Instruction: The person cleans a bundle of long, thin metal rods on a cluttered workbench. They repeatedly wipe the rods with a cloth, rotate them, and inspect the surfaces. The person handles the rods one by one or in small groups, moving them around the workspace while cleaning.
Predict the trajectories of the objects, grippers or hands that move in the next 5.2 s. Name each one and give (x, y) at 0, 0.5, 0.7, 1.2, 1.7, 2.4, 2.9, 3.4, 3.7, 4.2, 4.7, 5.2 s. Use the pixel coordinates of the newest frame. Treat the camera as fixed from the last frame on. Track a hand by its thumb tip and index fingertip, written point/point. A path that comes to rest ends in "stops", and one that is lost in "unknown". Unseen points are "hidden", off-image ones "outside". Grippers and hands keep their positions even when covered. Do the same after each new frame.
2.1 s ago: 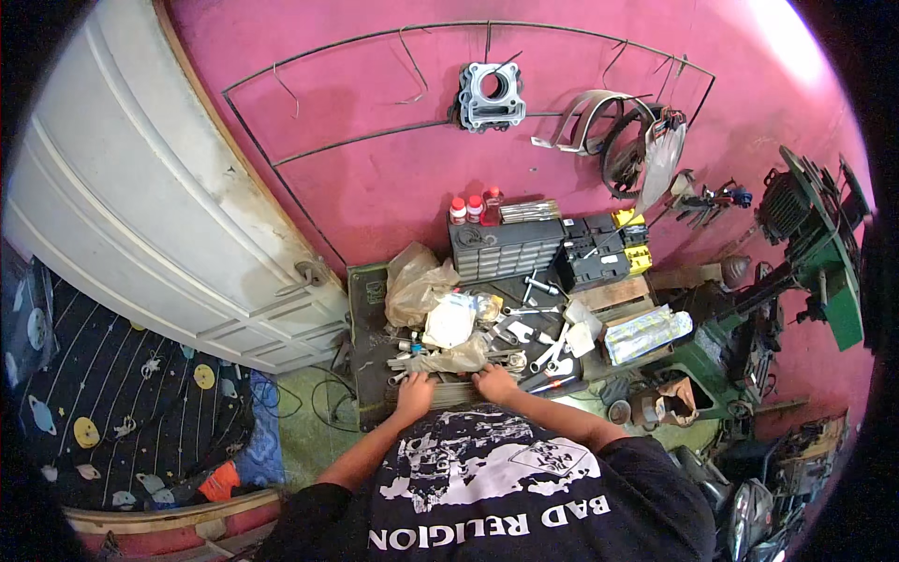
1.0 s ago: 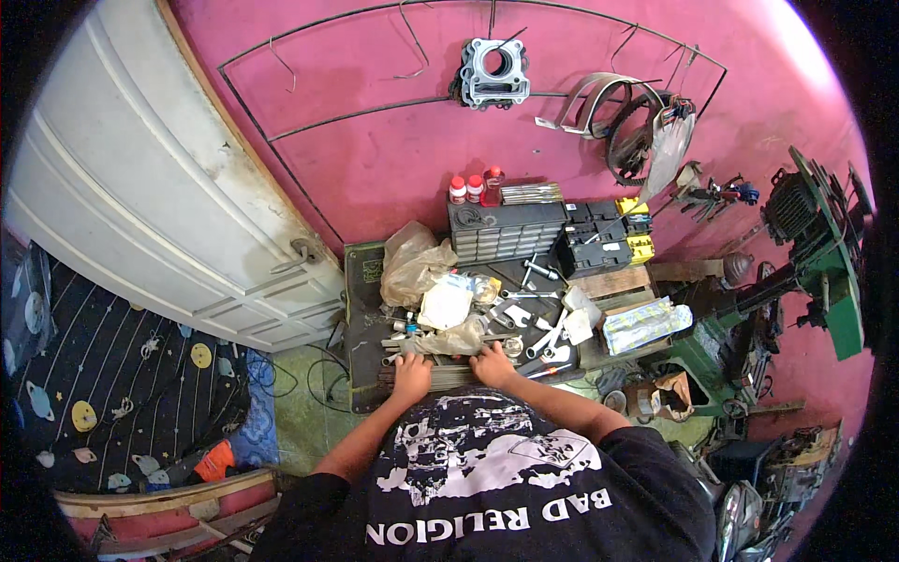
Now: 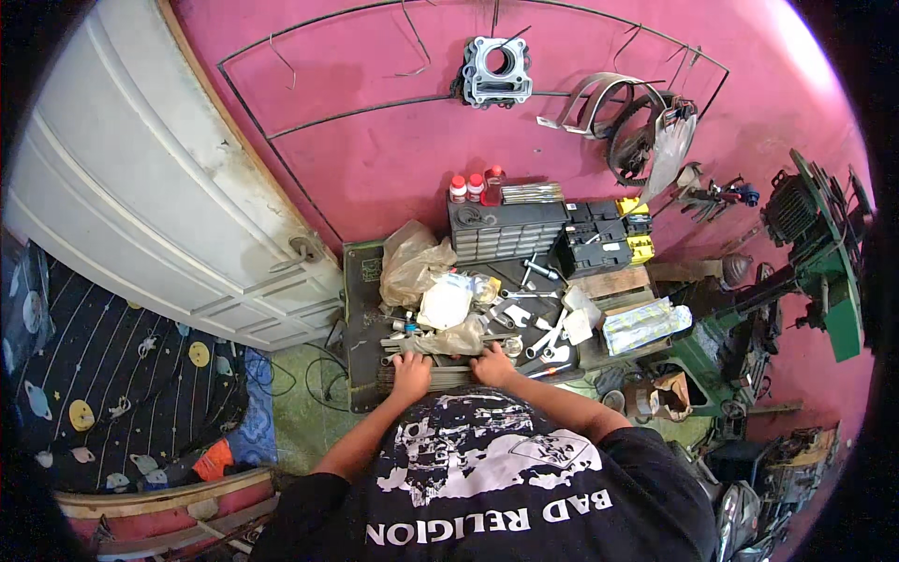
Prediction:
small bunch of thin metal rods: hidden hidden hidden (435, 359) (369, 367) (353, 373) (351, 378) (370, 366) (387, 336) (497, 343) (540, 347) (530, 340)
left hand: (427, 370)/(425, 366) (424, 368)/(425, 367) (427, 370)/(427, 367) (420, 378)/(420, 372) (377, 376)/(372, 370) (362, 378)/(357, 371) (360, 377)/(356, 372) (372, 371)/(369, 365) (374, 327)/(380, 323) (470, 329)/(475, 333) (497, 338)/(504, 345) (489, 337)/(497, 338)
right hand: (476, 370)/(479, 364) (476, 368)/(477, 365) (475, 370)/(474, 364) (471, 362)/(457, 349) (366, 359)/(358, 355) (354, 374)/(344, 364) (355, 383)/(341, 369) (378, 382)/(359, 350) (435, 372)/(428, 357) (571, 367)/(566, 366) (602, 346)/(598, 344) (588, 335)/(584, 335)

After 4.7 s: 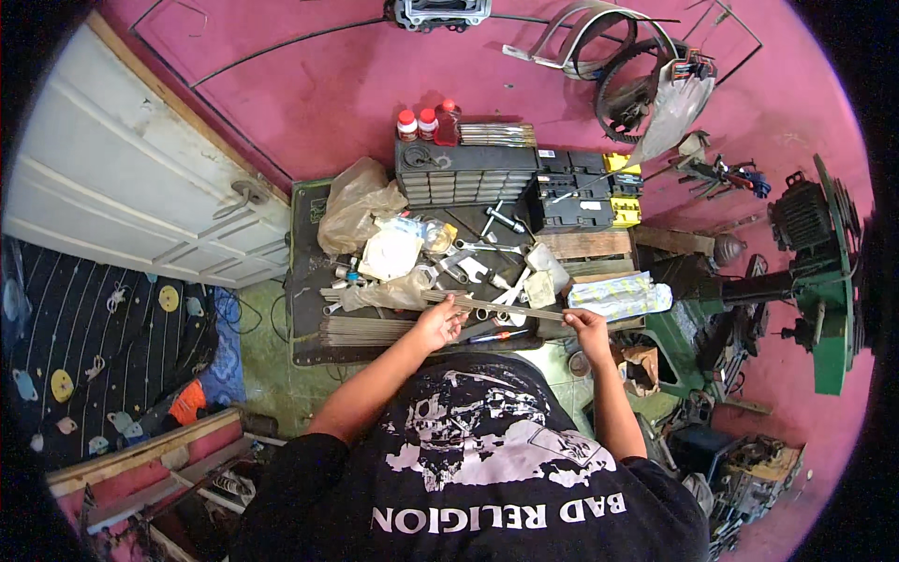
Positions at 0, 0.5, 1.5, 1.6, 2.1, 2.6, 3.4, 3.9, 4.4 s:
left hand: (452, 293)/(460, 301) (442, 291)/(453, 292) (397, 316)/(411, 315) (384, 321)/(398, 320) (349, 319)/(361, 318) (356, 319)/(359, 312) (369, 323)/(371, 317) stops
right hand: (567, 316)/(564, 314) (553, 302)/(549, 301) (514, 294)/(487, 314) (654, 419)/(590, 455) outside outside (426, 325)/(428, 321) (421, 326)/(423, 318) (421, 324)/(420, 316)

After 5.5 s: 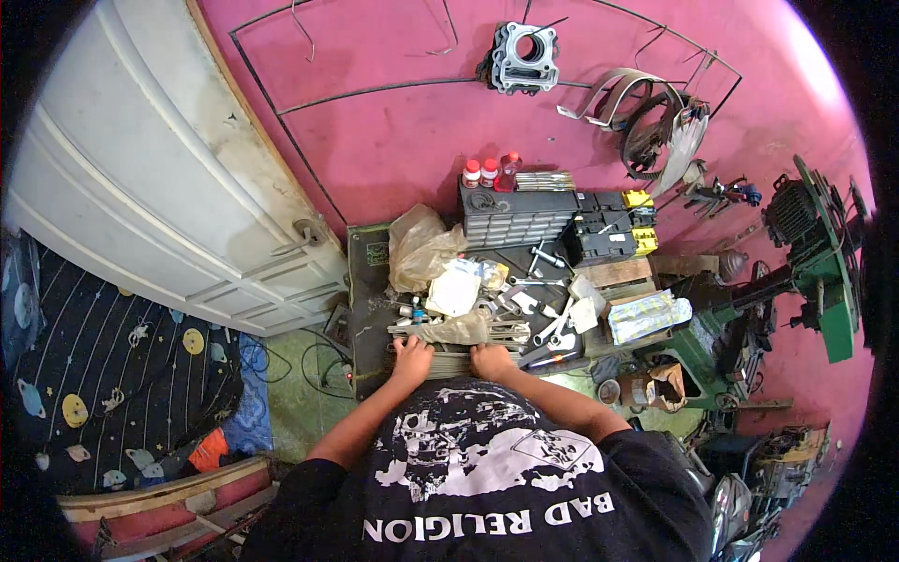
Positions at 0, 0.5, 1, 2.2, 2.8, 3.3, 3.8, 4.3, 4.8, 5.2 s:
small bunch of thin metal rods: hidden hidden (440, 355) (361, 363) (415, 330) (491, 326) (552, 348) (558, 344) (544, 339) (527, 335)
left hand: (427, 356)/(428, 354) (428, 355)/(431, 350) (406, 373)/(411, 370) (368, 364)/(368, 356) (423, 325)/(429, 322) (457, 307)/(467, 307) (516, 329)/(525, 330) (521, 332)/(527, 333) (505, 330)/(515, 329) (498, 329)/(512, 327)
right hand: (476, 359)/(478, 354) (480, 357)/(479, 352) (483, 356)/(483, 348) (364, 365)/(355, 356) (450, 358)/(446, 330) (566, 350)/(554, 346) (617, 361)/(612, 361) (625, 341)/(614, 345) (602, 336)/(597, 338) (576, 325)/(572, 332)

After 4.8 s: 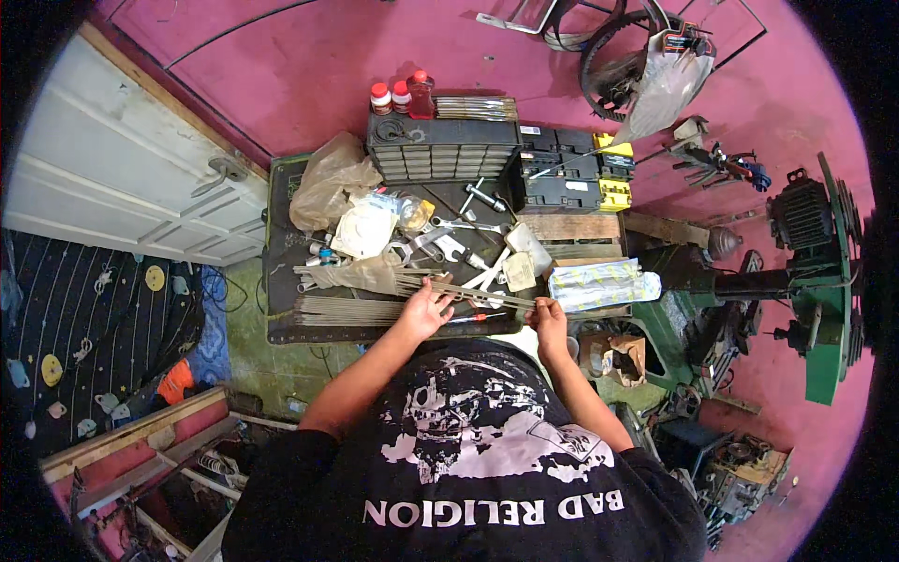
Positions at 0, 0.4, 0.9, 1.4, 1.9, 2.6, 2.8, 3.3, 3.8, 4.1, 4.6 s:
bundle of rods in a brownish plastic sleeve: (368, 275) (368, 275) (361, 275) (359, 276) (353, 273) (374, 280) (384, 282) (385, 289) (366, 284) (306, 254) (214, 270)
small bunch of thin metal rods: (471, 292) (451, 285) (440, 276) (435, 283) (421, 274) hidden hidden hidden hidden hidden hidden
left hand: (427, 276)/(440, 276) (418, 274)/(436, 274) (403, 282)/(396, 295) (394, 281)/(385, 283) (393, 277)/(387, 281) (359, 296)/(349, 263) (366, 304)/(369, 263) (372, 292)/(377, 274) (358, 293)/(364, 272) (319, 264)/(313, 245) (248, 263)/(242, 253)
right hand: (540, 299)/(535, 301) (512, 281)/(505, 289) (511, 267)/(504, 272) (496, 278)/(490, 283) (475, 267)/(467, 274) (434, 294)/(444, 256) (426, 296)/(420, 260) (417, 287)/(414, 272) (408, 280)/(410, 275) (315, 260)/(315, 240) (209, 290)/(206, 262)

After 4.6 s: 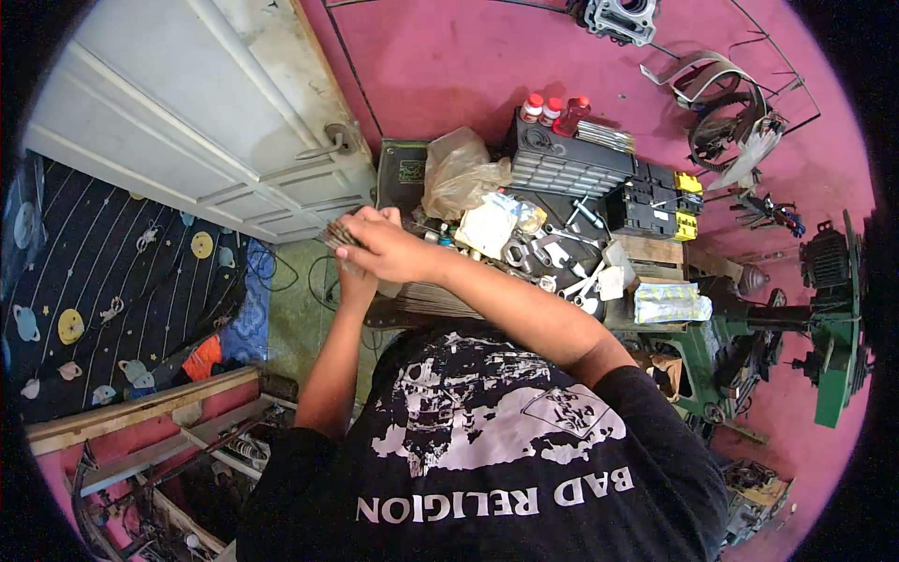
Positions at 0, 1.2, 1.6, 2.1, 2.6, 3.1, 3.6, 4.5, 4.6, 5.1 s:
bundle of rods in a brownish plastic sleeve: (348, 239) (348, 259) (362, 262) (361, 266) (367, 266) (438, 260) (497, 264) (533, 286) (536, 283) (542, 278)
left hand: (386, 238)/(377, 226) (382, 266)/(369, 242) (393, 262)/(385, 247) (394, 263)/(388, 252) (392, 267)/(387, 252) (428, 268)/(422, 265) (484, 266)/(489, 257) (512, 279)/(511, 270) (515, 271)/(513, 267) (521, 261)/(517, 258)
right hand: (342, 259)/(339, 228) (366, 282)/(331, 253) (355, 271)/(350, 250) (347, 279)/(350, 264) (358, 278)/(360, 260) (477, 248)/(481, 205) (534, 270)/(537, 266) (565, 304)/(569, 297) (565, 304)/(572, 290) (554, 292)/(566, 268)

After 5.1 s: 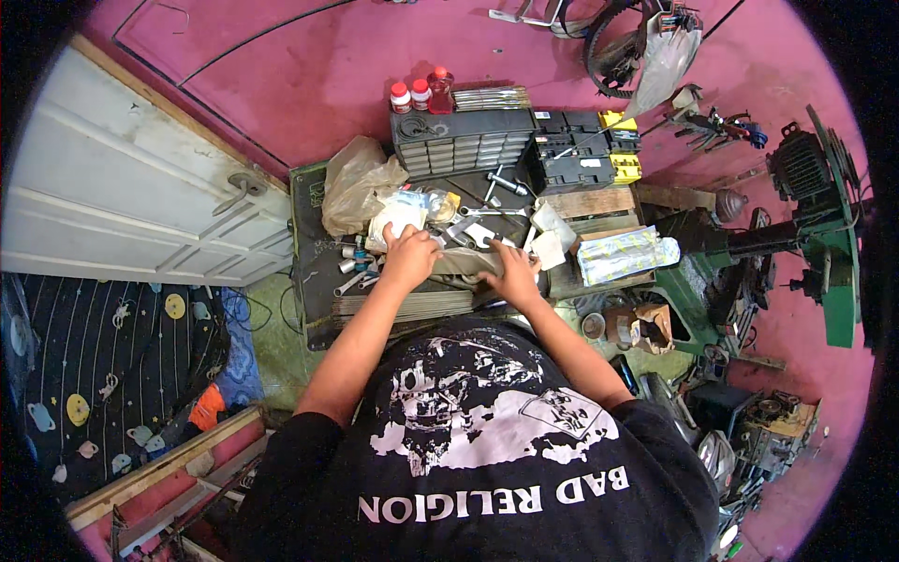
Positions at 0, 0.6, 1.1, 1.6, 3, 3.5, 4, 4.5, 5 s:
left hand: (438, 254)/(435, 251) (381, 312)/(375, 298) (383, 297)/(383, 295) (386, 302)/(385, 295) (381, 294)/(383, 291) (391, 294)/(388, 293) (386, 294)/(381, 296) (385, 295)/(381, 298) (392, 300)/(386, 295)
right hand: (487, 275)/(493, 247) (450, 313)/(440, 298) (441, 294)/(442, 290) stops

